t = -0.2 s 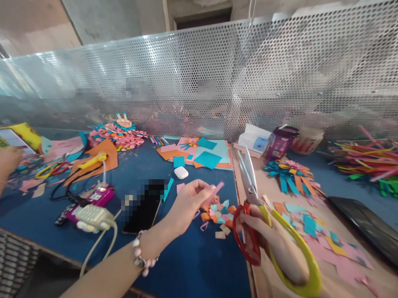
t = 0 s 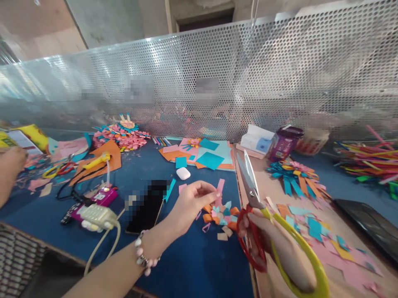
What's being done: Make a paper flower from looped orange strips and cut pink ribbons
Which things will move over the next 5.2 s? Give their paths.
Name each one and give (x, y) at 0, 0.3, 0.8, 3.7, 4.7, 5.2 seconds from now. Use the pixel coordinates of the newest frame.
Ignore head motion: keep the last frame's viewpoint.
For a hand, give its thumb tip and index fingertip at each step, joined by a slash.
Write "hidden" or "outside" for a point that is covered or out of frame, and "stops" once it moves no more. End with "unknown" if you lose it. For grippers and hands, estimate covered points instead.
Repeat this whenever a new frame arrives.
scissors with red and yellow handles: (258, 209) (256, 213) (250, 223) (246, 230) stops
notched pink paper ribbon: (220, 191) (211, 186) (214, 187) (208, 179) stops
left hand: (217, 191)/(214, 192) (213, 188)/(210, 185) (215, 187)/(212, 185) (210, 180)/(196, 185) stops
right hand: (249, 210)/(244, 231) (245, 219)/(249, 236) (244, 226)/(258, 242) (249, 241)/(260, 255) stops

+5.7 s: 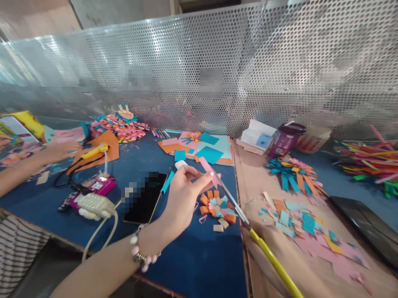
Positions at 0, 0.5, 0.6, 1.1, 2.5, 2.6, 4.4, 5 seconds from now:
scissors with red and yellow handles: (243, 219) (251, 205) (250, 208) (246, 213) (245, 219) (245, 219) (251, 189) (249, 191)
notched pink paper ribbon: (210, 171) (207, 167) (210, 169) (217, 177) (219, 180) (218, 181) (218, 190) (218, 233)
left hand: (211, 172)/(197, 175) (208, 169)/(207, 169) (209, 169)/(209, 170) (215, 177)/(215, 181) (216, 181)/(217, 182) (216, 181)/(216, 182) (218, 190)/(217, 194) (221, 229)/(216, 230)
right hand: (237, 229)/(239, 229) (243, 211)/(248, 226) (243, 211)/(249, 226) (239, 216)/(249, 234) (239, 222)/(248, 240) (238, 222)/(247, 240) (257, 198)/(261, 197) (243, 214)/(238, 208)

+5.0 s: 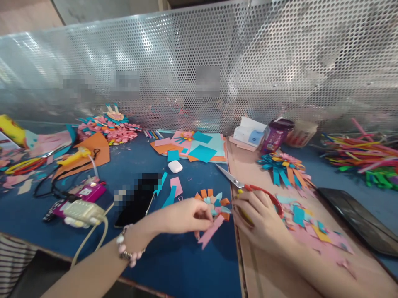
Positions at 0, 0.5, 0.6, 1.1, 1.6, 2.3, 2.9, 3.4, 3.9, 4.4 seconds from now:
notched pink paper ribbon: (211, 232) (179, 219) (169, 205) (165, 195) (162, 188) (168, 187) (186, 197) (186, 194) (188, 189) (188, 191)
notched teal paper ribbon: (171, 197) (171, 197) (171, 197) (171, 197) (168, 207) (177, 197) (183, 207) (182, 204) (188, 201) (188, 203)
left hand: (214, 228)/(209, 229) (183, 215)/(178, 214) (174, 201)/(169, 200) (174, 190)/(165, 193) (166, 186)/(160, 186) (171, 186)/(171, 186) (188, 194)/(184, 193) (189, 190)/(184, 187) (189, 186)/(187, 183) (189, 186)/(187, 184)
right hand: (236, 211)/(231, 206) (228, 221)/(224, 212) (229, 220)/(224, 211) (220, 208)/(216, 206) (170, 194)/(175, 186) (181, 183)/(185, 181) (187, 177)/(191, 184) (185, 182)/(189, 183) (187, 179)/(189, 175) (186, 179)/(188, 175)

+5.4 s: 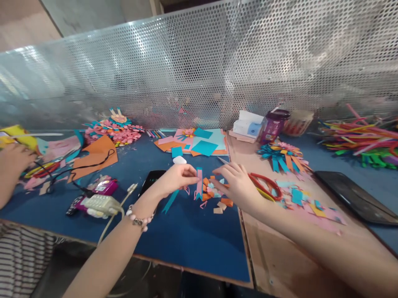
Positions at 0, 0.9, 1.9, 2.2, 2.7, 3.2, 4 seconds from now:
notched pink paper ribbon: (200, 184) (210, 262) (212, 256) (213, 259) (213, 258) (211, 257) (216, 204)
notched teal paper ribbon: (199, 190) (215, 265) (217, 259) (218, 261) (219, 261) (217, 261) (217, 215)
orange looped paper flower: (215, 191) (214, 188) (212, 184) stops
left hand: (202, 180)/(197, 180) (218, 269)/(216, 256) (217, 266)/(218, 253) (215, 272)/(218, 257) (212, 267)/(217, 257) (214, 264)/(216, 255) (219, 203)/(212, 198)
right hand: (211, 181)/(214, 178) (223, 215)/(217, 189) (209, 198)/(203, 182) (199, 204)/(191, 190) (213, 208)/(207, 208) (207, 203)/(198, 199) (216, 190)/(215, 187)

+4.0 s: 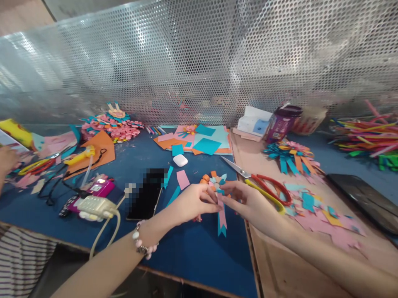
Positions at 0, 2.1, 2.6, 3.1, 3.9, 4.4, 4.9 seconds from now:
notched pink paper ribbon: (221, 212) (227, 224) (227, 224) (227, 224) (221, 222) (217, 230) (216, 223)
notched teal paper ribbon: (222, 224) (231, 231) (231, 231) (231, 231) (231, 231) (226, 233) (224, 228)
yellow hot glue gun: (81, 156) (142, 121) (195, 149) (265, 211) (263, 227) (261, 235) (254, 223)
left hand: (224, 209)/(215, 203) (147, 103)/(142, 98) (270, 158)/(258, 150) (228, 217)/(226, 209) (217, 240)/(227, 233) (214, 259)/(232, 244) (213, 248)/(231, 238)
right hand: (220, 195)/(219, 190) (184, 163)/(179, 160) (206, 151)/(192, 143) (258, 227)/(252, 248) unknown

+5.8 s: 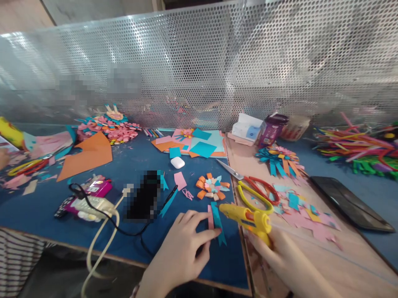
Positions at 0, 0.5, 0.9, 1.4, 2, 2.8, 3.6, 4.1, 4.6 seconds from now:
yellow hot glue gun: (247, 218) (247, 219) (246, 219) (245, 217) (245, 220) (245, 224) (246, 231) (248, 237) (252, 242)
left hand: (207, 241)/(225, 233) (203, 235)/(218, 225) stops
right hand: (246, 230)/(256, 248) (246, 230)/(257, 248) (246, 230)/(257, 249) (247, 229)/(255, 247) (246, 232)/(257, 250) (249, 236)/(256, 253) (251, 244)/(255, 256) (252, 249)/(253, 261) (255, 257)/(253, 267)

